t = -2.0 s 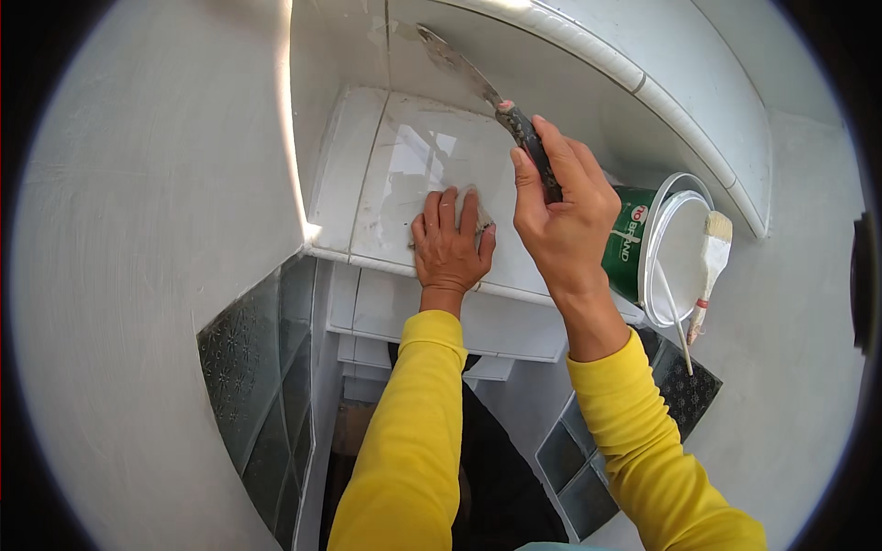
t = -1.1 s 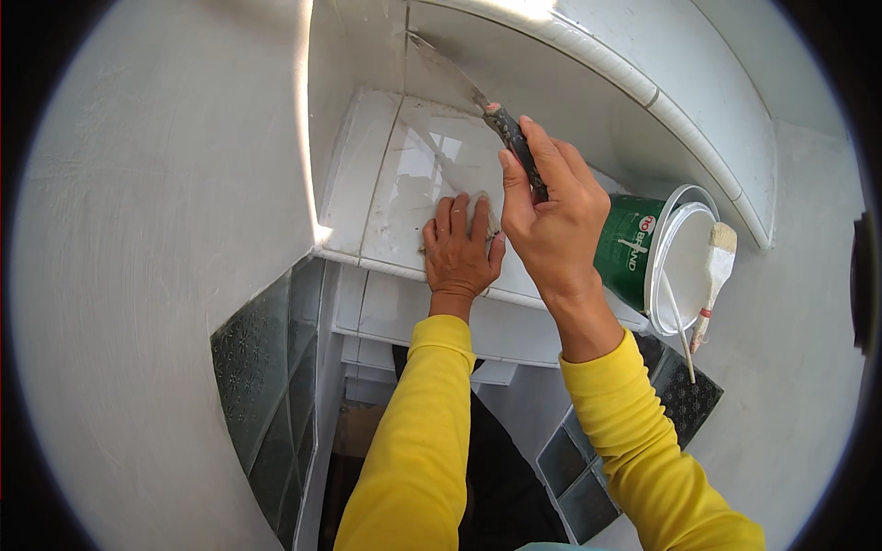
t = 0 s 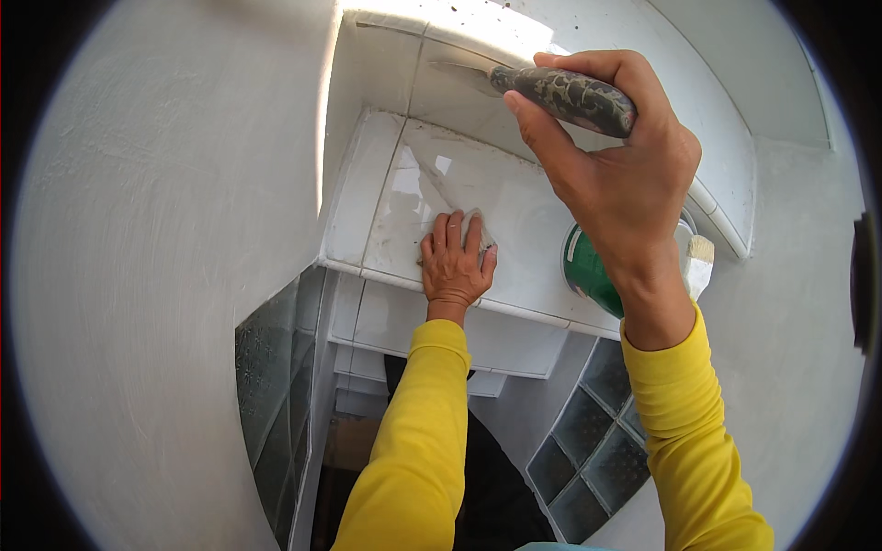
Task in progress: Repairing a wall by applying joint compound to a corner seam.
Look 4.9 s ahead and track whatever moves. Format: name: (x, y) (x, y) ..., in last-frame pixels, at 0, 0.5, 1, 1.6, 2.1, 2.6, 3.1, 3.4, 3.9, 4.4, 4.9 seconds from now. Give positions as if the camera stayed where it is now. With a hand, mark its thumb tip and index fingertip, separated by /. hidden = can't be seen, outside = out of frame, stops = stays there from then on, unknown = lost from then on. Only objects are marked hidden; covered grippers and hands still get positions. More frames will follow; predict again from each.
putty knife with a black handle: (524, 85) (498, 78) (491, 80) (464, 86) (464, 87) (482, 87) (496, 80) (505, 80) (492, 81) (455, 79) (446, 72)
right hand: (526, 99)/(563, 68) (504, 67)/(532, 53) (482, 74)/(519, 63) (469, 76)/(496, 67) (479, 85)/(503, 60) (486, 72)/(521, 72) (491, 70)/(523, 65) (500, 89)/(521, 57) (492, 87)/(524, 55) (445, 94)/(462, 70) (459, 54)/(497, 45)

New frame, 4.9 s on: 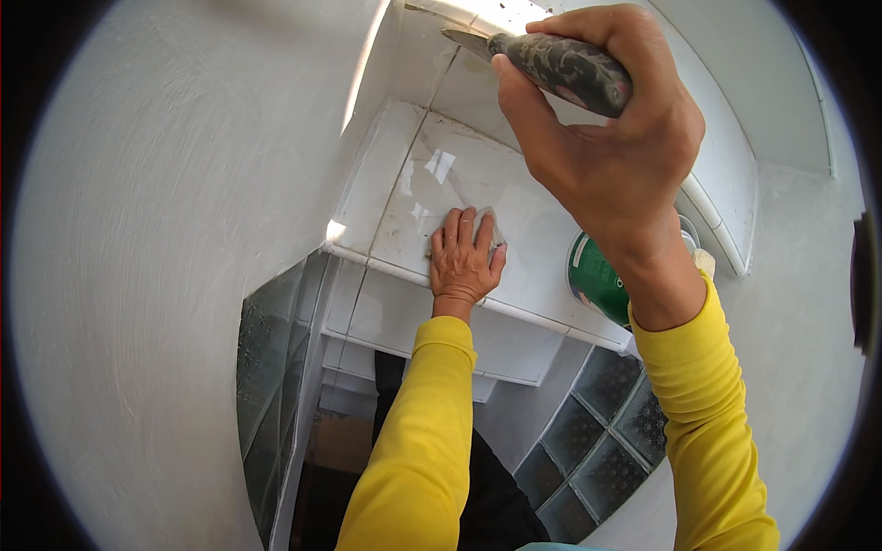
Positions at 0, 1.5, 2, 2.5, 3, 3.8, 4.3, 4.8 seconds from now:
putty knife with a black handle: (521, 54) (548, 99) (560, 100) (567, 103) (560, 104) (506, 80) (518, 94) (521, 87)
right hand: (532, 40)/(576, 38) (546, 127)/(600, 113) (549, 127)/(603, 112) (553, 129)/(608, 117) (548, 128)/(598, 116) (517, 95)/(549, 80) (532, 115)/(558, 93) (532, 103)/(559, 78)

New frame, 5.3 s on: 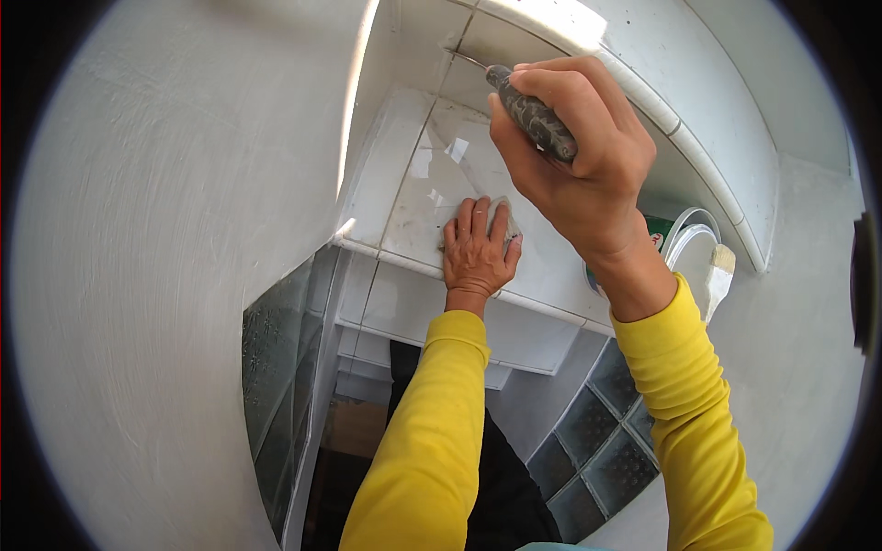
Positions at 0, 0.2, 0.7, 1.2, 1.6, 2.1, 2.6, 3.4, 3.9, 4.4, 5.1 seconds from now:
putty knife with a black handle: (506, 84) (533, 79) (513, 76) (499, 83) (531, 76) (529, 73) (515, 72) (491, 79) (493, 83) (480, 86) (487, 89)
right hand: (513, 103)/(531, 78) (533, 95)/(563, 73) (524, 87)/(553, 62) (508, 100)/(523, 77) (523, 95)/(544, 77) (516, 87)/(538, 65) (516, 93)/(536, 70) (500, 90)/(512, 68) (508, 99)/(521, 75) (490, 98)/(499, 80) (492, 103)/(501, 87)

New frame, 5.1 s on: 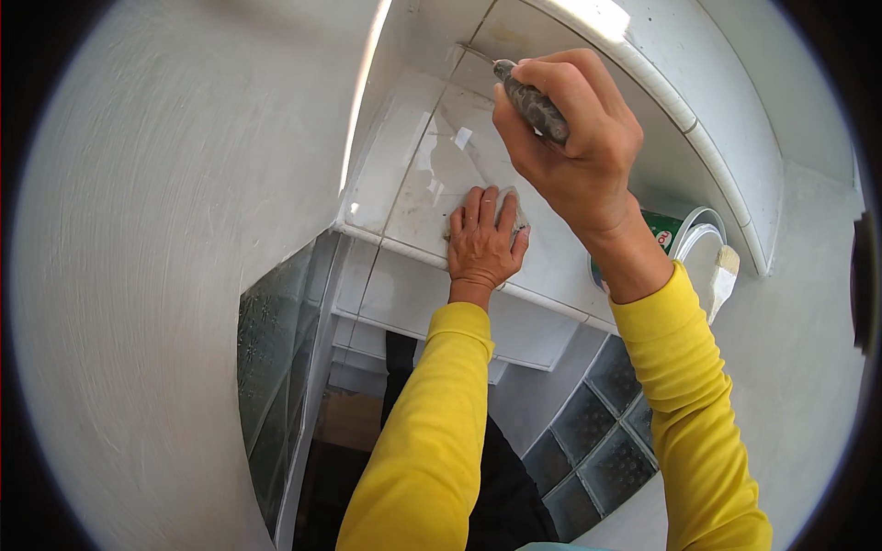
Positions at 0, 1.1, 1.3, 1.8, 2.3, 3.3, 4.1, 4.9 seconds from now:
putty knife with a black handle: (509, 74) (492, 91) (502, 88) (499, 79) (501, 76) (485, 98) (478, 107) (513, 99)
right hand: (512, 89)/(525, 72) (497, 104)/(505, 89) (500, 98)/(509, 87) (497, 94)/(509, 79) (493, 91)/(505, 76) (480, 116)/(485, 104) (475, 116)/(480, 102) (514, 115)/(524, 104)

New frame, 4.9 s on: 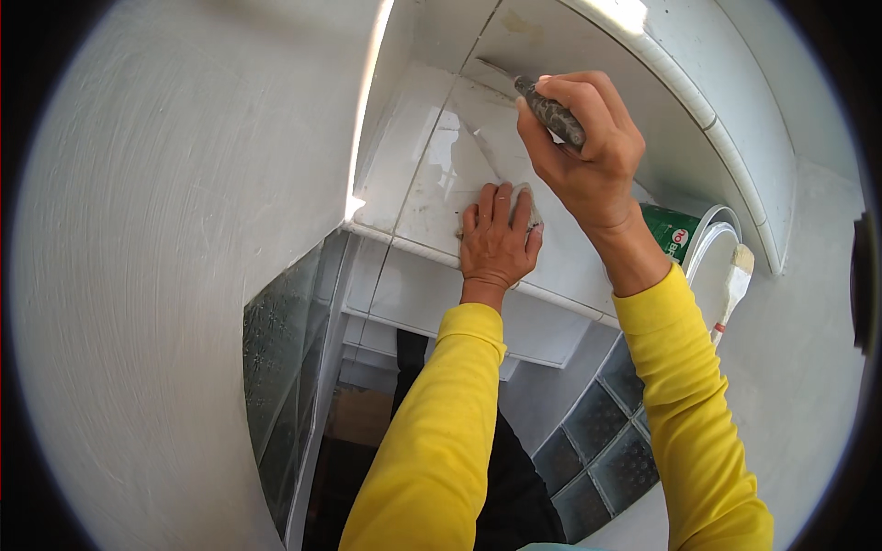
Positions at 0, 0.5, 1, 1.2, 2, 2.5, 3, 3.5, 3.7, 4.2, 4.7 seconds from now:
putty knife with a black handle: (528, 90) (538, 85) (576, 73) (578, 58) (462, 81) (464, 79) (471, 62) (482, 41) (511, 30) (498, 31) (526, 21)
right hand: (529, 107)/(540, 95) (550, 95)/(567, 82) (577, 82)/(603, 74) (561, 66)/(600, 46) (464, 90)/(469, 71) (464, 89)/(473, 71) (461, 84)/(474, 66) (485, 46)/(504, 25) (500, 46)/(524, 25) (497, 40)/(522, 15) (507, 33)/(540, 14)

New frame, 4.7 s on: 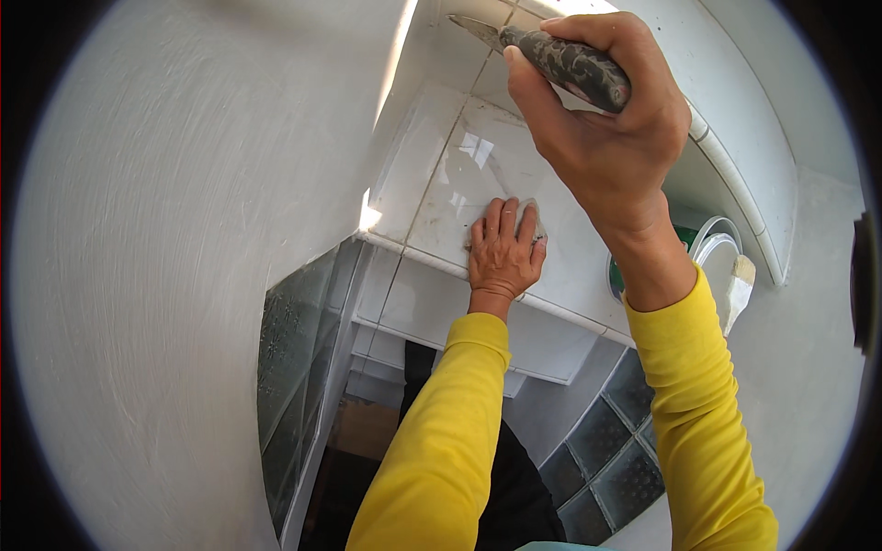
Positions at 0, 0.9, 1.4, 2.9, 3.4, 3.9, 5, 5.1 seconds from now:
putty knife with a black handle: (525, 47) (533, 51) (491, 65) (549, 110) (605, 371) (572, 434) (592, 420) (591, 420)
small grayish-white rag: (518, 222) (522, 222) (521, 222) (523, 222) (515, 218) (484, 161) (466, 70) (461, 73)
left hand: (541, 241)/(532, 209) (543, 242)/(533, 207) (543, 240)/(533, 209) (544, 241)/(536, 207) (530, 239)/(531, 204) (497, 158)/(463, 138) (505, 70)/(438, 58) (496, 74)/(432, 58)
right hand: (509, 57)/(535, 41) (531, 65)/(569, 36) (494, 77)/(507, 58) (556, 126)/(570, 116) (597, 385)/(625, 389) (566, 441)/(587, 442) (588, 428)/(606, 429) (588, 428)/(605, 429)

